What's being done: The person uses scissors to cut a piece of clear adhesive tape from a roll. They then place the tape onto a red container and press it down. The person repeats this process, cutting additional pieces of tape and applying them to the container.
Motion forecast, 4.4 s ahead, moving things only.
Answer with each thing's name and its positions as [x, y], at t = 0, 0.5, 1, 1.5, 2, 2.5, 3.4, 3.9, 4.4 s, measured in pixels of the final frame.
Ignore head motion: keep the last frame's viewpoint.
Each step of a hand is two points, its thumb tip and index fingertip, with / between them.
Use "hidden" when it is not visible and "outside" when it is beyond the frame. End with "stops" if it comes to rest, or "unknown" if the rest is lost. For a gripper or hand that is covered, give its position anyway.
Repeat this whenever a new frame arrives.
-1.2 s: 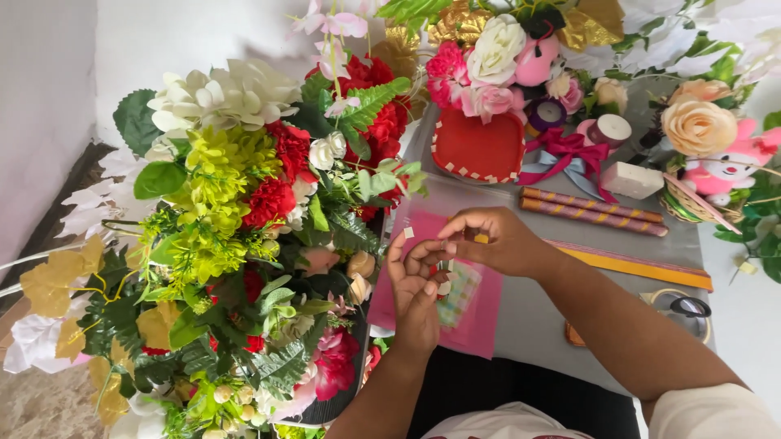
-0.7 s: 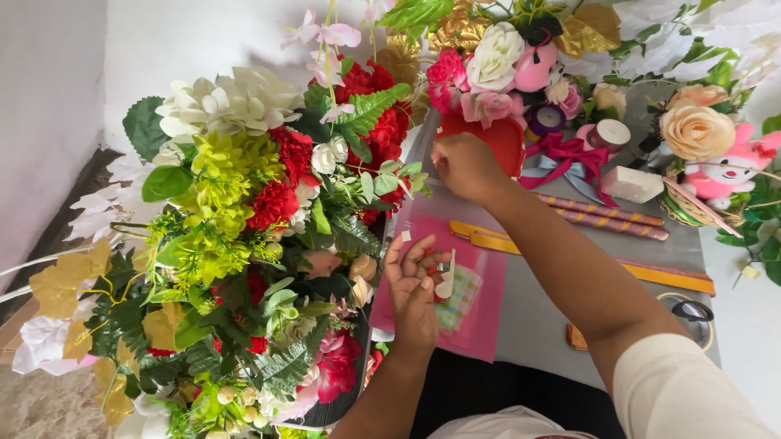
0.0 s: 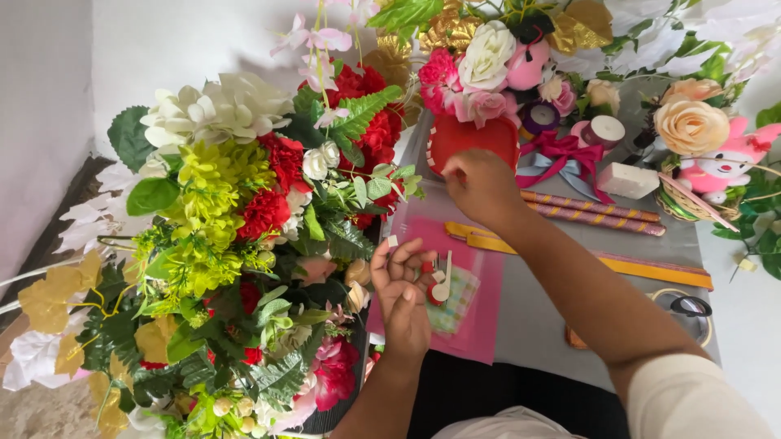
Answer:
black-handled scissors: [687, 309] [687, 309] [687, 309] [687, 309] [687, 309] [687, 309] [687, 309] [672, 313] [658, 317]
small white tape piece: [393, 241] [396, 241] [403, 244] [417, 244] [483, 248] [506, 250] [513, 133] stops
small white tape piece: [438, 276] [436, 259] [433, 203] [430, 162] stops
left hand: [409, 289]/[391, 242] [429, 292]/[386, 241] [426, 296]/[397, 244] [412, 287]/[413, 243] [468, 292]/[468, 246] [509, 296]/[498, 253] [572, 348]/[569, 308] [567, 345]/[564, 308] [564, 344]/[565, 302]
right hand: [453, 176]/[448, 182] [440, 269]/[439, 265] [430, 171]/[436, 165] [434, 171]/[435, 154] [483, 264]/[480, 255] [502, 255]/[497, 249] [510, 136]/[510, 139] [533, 144]/[529, 140] [669, 318]/[661, 299]

